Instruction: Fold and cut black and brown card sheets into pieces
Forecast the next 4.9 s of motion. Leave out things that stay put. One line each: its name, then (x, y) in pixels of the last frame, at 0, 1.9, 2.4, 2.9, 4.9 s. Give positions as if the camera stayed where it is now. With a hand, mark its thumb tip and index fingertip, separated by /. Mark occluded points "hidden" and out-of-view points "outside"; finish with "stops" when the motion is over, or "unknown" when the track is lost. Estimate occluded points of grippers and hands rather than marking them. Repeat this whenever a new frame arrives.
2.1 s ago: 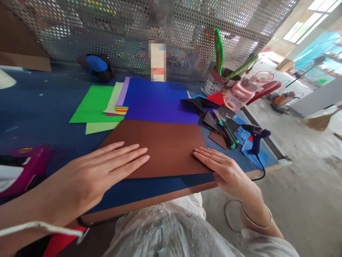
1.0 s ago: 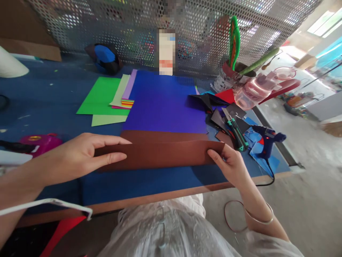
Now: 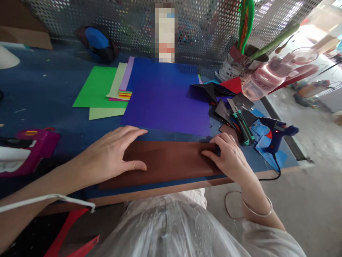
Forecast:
brown card sheet: (166, 161) (166, 151) (167, 150) (167, 150) (174, 156)
left hand: (148, 162)/(146, 132) (119, 138)/(115, 135) unknown
right hand: (204, 149)/(210, 149) (219, 142)/(215, 143) (221, 142)/(216, 143) (221, 142)/(217, 144) (220, 143)/(223, 141)

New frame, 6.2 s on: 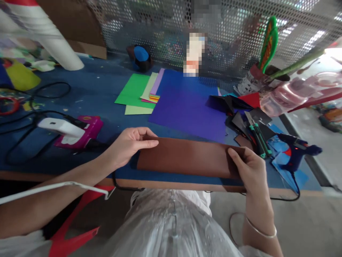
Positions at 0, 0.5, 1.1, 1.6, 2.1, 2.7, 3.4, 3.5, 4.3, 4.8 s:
left hand: (161, 144)/(156, 141) (158, 139)/(153, 142) (158, 144)/(176, 140) (189, 188)/(201, 161) (182, 181)/(201, 164) (190, 179)/(201, 163) (190, 176)/(201, 161) stops
right hand: (229, 149)/(228, 152) (227, 149)/(234, 159) (223, 149)/(236, 158) (223, 149)/(233, 158) (225, 150)/(231, 140) (215, 160)/(210, 149) stops

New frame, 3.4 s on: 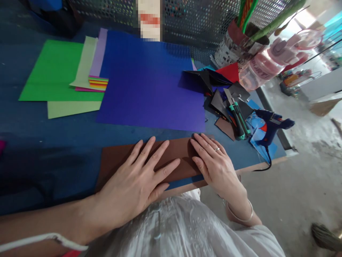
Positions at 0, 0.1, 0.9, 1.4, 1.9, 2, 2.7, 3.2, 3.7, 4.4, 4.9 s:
left hand: (170, 183)/(180, 161) (170, 184)/(180, 161) (170, 184)/(180, 160) (171, 184)/(180, 160) (169, 183)/(179, 160) (171, 182)/(179, 159) (170, 184)/(179, 160) (171, 184)/(179, 159) (172, 184)/(181, 158) (173, 185)/(180, 159) (173, 185)/(174, 155)
right hand: (195, 156)/(190, 141) (196, 156)/(191, 141) (195, 156)/(191, 143) (195, 155)/(191, 142) (196, 155)/(191, 142) (196, 155)/(190, 142) (196, 156)/(190, 142) (197, 156)/(191, 142) (197, 157)/(191, 142) (192, 161)/(186, 143) (180, 165)/(168, 147)

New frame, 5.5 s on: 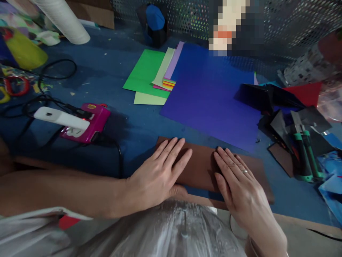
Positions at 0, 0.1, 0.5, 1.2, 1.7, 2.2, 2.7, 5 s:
brown card sheet: (205, 168) (206, 169) (205, 169) (204, 167) (207, 166) (207, 166) (204, 166) (197, 160)
left hand: (186, 190)/(190, 151) (183, 193)/(185, 151) (183, 194)/(183, 153) (183, 191)/(184, 152) (204, 188)/(206, 159) (199, 170)/(212, 159) (199, 173)/(213, 162) (179, 189)/(194, 193)
right hand: (218, 174)/(214, 154) (218, 174)/(214, 154) (219, 174)/(214, 153) (219, 172)/(213, 152) (219, 171)/(213, 152) (218, 170)/(213, 151) (216, 172)/(213, 150) (195, 177)/(208, 142)

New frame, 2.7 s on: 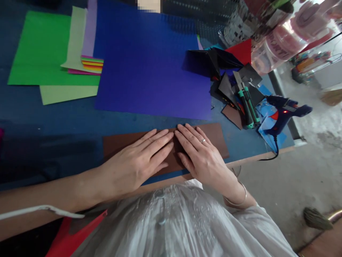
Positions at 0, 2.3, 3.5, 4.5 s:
left hand: (165, 160)/(176, 143) (151, 183)/(168, 179) (158, 167)/(175, 171) (188, 139)/(192, 123)
right hand: (181, 152)/(174, 132) (157, 167)/(162, 127) (202, 136)/(189, 130) (191, 142)/(189, 141)

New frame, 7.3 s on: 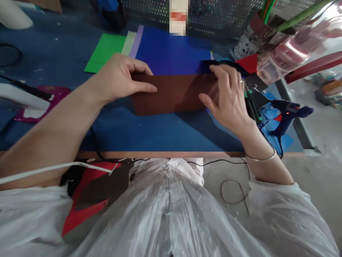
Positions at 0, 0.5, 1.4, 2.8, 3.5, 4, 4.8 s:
left hand: (158, 76)/(151, 81) (158, 79)/(148, 75) (158, 88)/(149, 78) (156, 88)/(149, 79) (158, 89)/(147, 81) (156, 87)/(146, 79) (149, 86)/(147, 72)

